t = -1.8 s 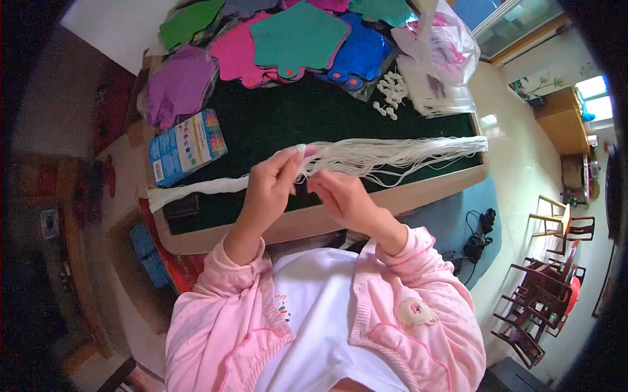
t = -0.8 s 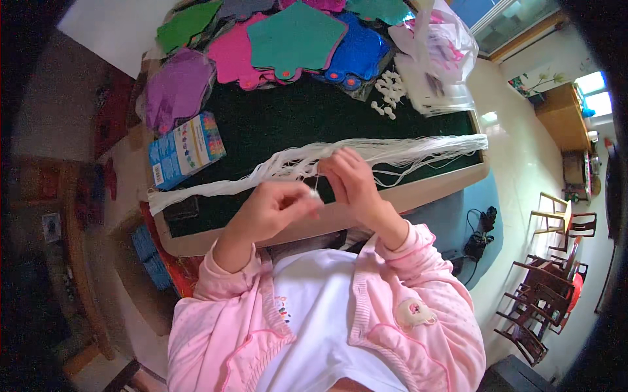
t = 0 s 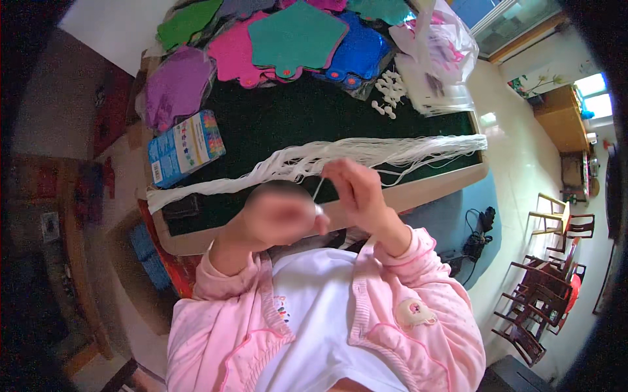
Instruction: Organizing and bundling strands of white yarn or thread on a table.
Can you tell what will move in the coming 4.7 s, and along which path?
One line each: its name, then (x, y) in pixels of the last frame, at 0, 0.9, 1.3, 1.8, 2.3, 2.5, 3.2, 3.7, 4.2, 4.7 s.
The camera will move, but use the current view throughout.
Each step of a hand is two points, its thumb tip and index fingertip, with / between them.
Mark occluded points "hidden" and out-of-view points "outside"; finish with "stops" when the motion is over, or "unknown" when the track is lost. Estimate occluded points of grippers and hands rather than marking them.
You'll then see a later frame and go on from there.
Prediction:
white yarn strand: (317, 207) (303, 177) (303, 176) (301, 159) (310, 176) (300, 166) (310, 174) (309, 187) (310, 182) (313, 191)
left hand: (301, 215)/(309, 208) (304, 186)/(314, 184) (304, 186)/(317, 183) (303, 178)/(312, 170) (305, 175)/(315, 186) (296, 168)/(311, 175) (311, 178)/(317, 176) (303, 173)/(314, 191) (308, 170)/(316, 185) (306, 173)/(312, 190)
right hand: (327, 184)/(319, 178) (334, 165)/(327, 159) (321, 181)/(313, 176) (323, 183)/(318, 178) (317, 195)/(308, 160) (317, 183)/(309, 160) (324, 184)/(318, 163) (316, 197)/(316, 183) (315, 193)/(317, 183) (327, 206)/(326, 195)

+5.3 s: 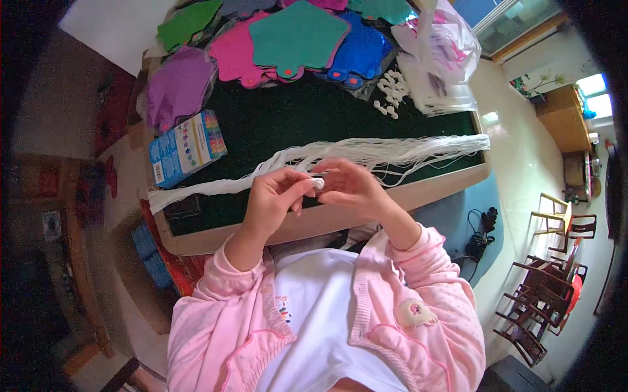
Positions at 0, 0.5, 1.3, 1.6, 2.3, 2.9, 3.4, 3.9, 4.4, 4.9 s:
white yarn strand: (317, 182) (318, 184) (322, 171) (327, 170) (403, 112) stops
white yarn strand: hidden hidden hidden hidden hidden (386, 159) (360, 158) (299, 153) (241, 151) (305, 151)
left hand: (310, 184)/(312, 182) (314, 185)/(316, 183) (316, 180)/(318, 177) (312, 179)/(310, 176) (315, 176)/(317, 169) (309, 182)/(317, 161) (356, 168)/(357, 160) (350, 159)/(352, 156) (113, 147)/(118, 139) (277, 136)/(285, 139)
right hand: (324, 189)/(317, 176) (326, 190)/(324, 185) (327, 179)/(328, 175) (328, 184)/(329, 178) (406, 113)/(409, 110) (396, 160)/(390, 154) (366, 165)/(366, 154) (316, 173)/(306, 157) (324, 163)/(326, 158) (315, 191)/(311, 161)

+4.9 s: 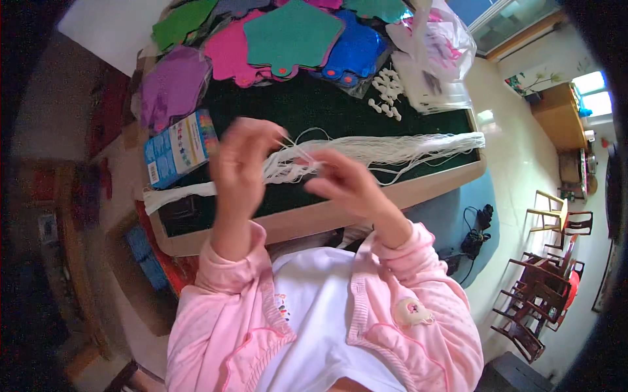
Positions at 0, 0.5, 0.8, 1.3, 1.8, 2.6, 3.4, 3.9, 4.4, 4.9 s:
white yarn strand: (299, 150) (315, 159) (317, 175) (306, 160) (321, 169) (251, 196) (311, 173) (325, 172) (306, 162) (326, 190)
left hand: (271, 135)/(280, 138) (310, 176)/(322, 176) (310, 180)/(320, 181) (302, 169)/(317, 175) (314, 168)/(322, 180) (202, 216)/(212, 233) (302, 173)/(314, 183) (318, 172)/(327, 178) (312, 182)/(324, 175) (312, 199)/(326, 191)
right hand: (310, 190)/(305, 160) (337, 157)/(333, 155) (325, 182)/(318, 176) (319, 187)/(316, 182) (327, 168)/(319, 160) (334, 141)/(325, 144) (321, 179)/(315, 172) (328, 166)/(325, 161) (332, 184)/(325, 179) (335, 181)/(328, 175)

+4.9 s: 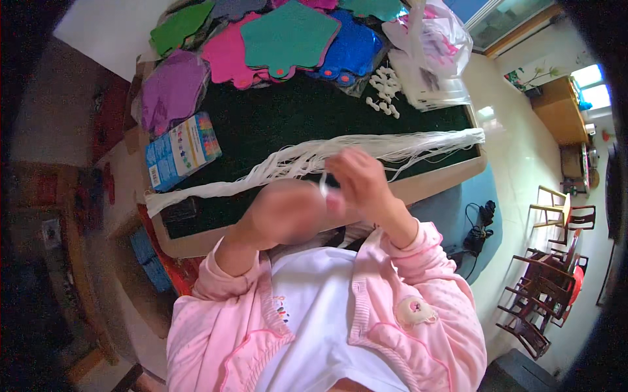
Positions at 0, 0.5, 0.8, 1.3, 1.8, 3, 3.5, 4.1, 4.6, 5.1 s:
white yarn strand: (324, 188) (321, 197) (305, 168) (300, 164) (294, 157) (313, 176) (312, 179) (314, 196) (319, 186) (320, 181)
left hand: (310, 198)/(324, 189) (310, 203)/(324, 183) (306, 193)/(316, 182) (307, 212)/(313, 204) (300, 186)/(306, 170) (310, 179)/(315, 188) (307, 176)/(315, 186) (309, 189)/(314, 194) (314, 189)/(315, 181) (310, 185)/(311, 178)
right hand: (333, 180)/(326, 174) (330, 184)/(326, 172) (326, 187)/(323, 176) (326, 187)/(322, 178) (324, 183)/(322, 175) (317, 185)/(315, 167) (320, 189)/(324, 180) (331, 200)/(327, 192) (324, 187)/(328, 181) (326, 189)/(328, 182)

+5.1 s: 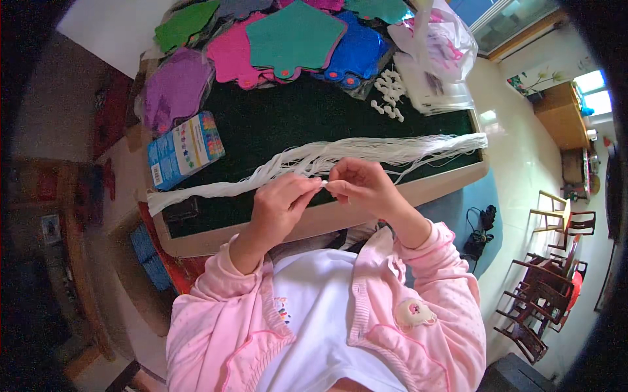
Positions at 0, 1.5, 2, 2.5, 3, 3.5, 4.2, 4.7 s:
white yarn strand: (324, 183) (325, 167) (404, 107) hidden hidden hidden hidden hidden
left hand: (315, 188)/(315, 180) (313, 173)/(314, 172) (319, 180)/(323, 169) (309, 178)/(311, 170) (308, 180)/(311, 172) (311, 184)/(315, 173) (307, 188)/(312, 171) (316, 174)/(320, 157)
right hand: (330, 191)/(332, 184) (329, 179)/(331, 173) (410, 109)/(411, 105) (395, 125)/(394, 109) (381, 120)/(385, 100) (389, 122)/(390, 106) (345, 163)/(346, 160) (346, 163)/(348, 158)

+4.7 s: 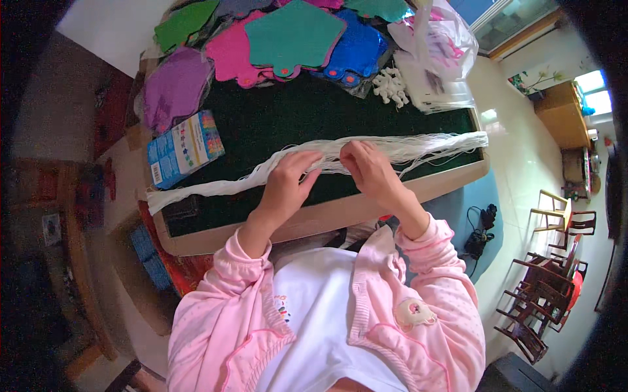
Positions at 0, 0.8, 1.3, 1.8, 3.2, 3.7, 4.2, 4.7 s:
white yarn strand: (334, 161) (272, 139) (312, 177) (313, 180) (306, 169) (314, 173) (306, 164) (301, 173)
left hand: (316, 173)/(320, 156) (203, 131)/(209, 110) (278, 172)/(280, 158) (291, 174)/(288, 144) (300, 165)/(312, 175) (303, 166)/(311, 178) (274, 159)/(286, 182) (296, 157)/(311, 167)
right hand: (346, 161)/(348, 156) (315, 169)/(313, 150) (333, 179)/(329, 138) (343, 174)/(337, 173) (325, 201)/(318, 189) (313, 164)/(318, 162) (317, 144)/(302, 140) (315, 183)/(309, 180)

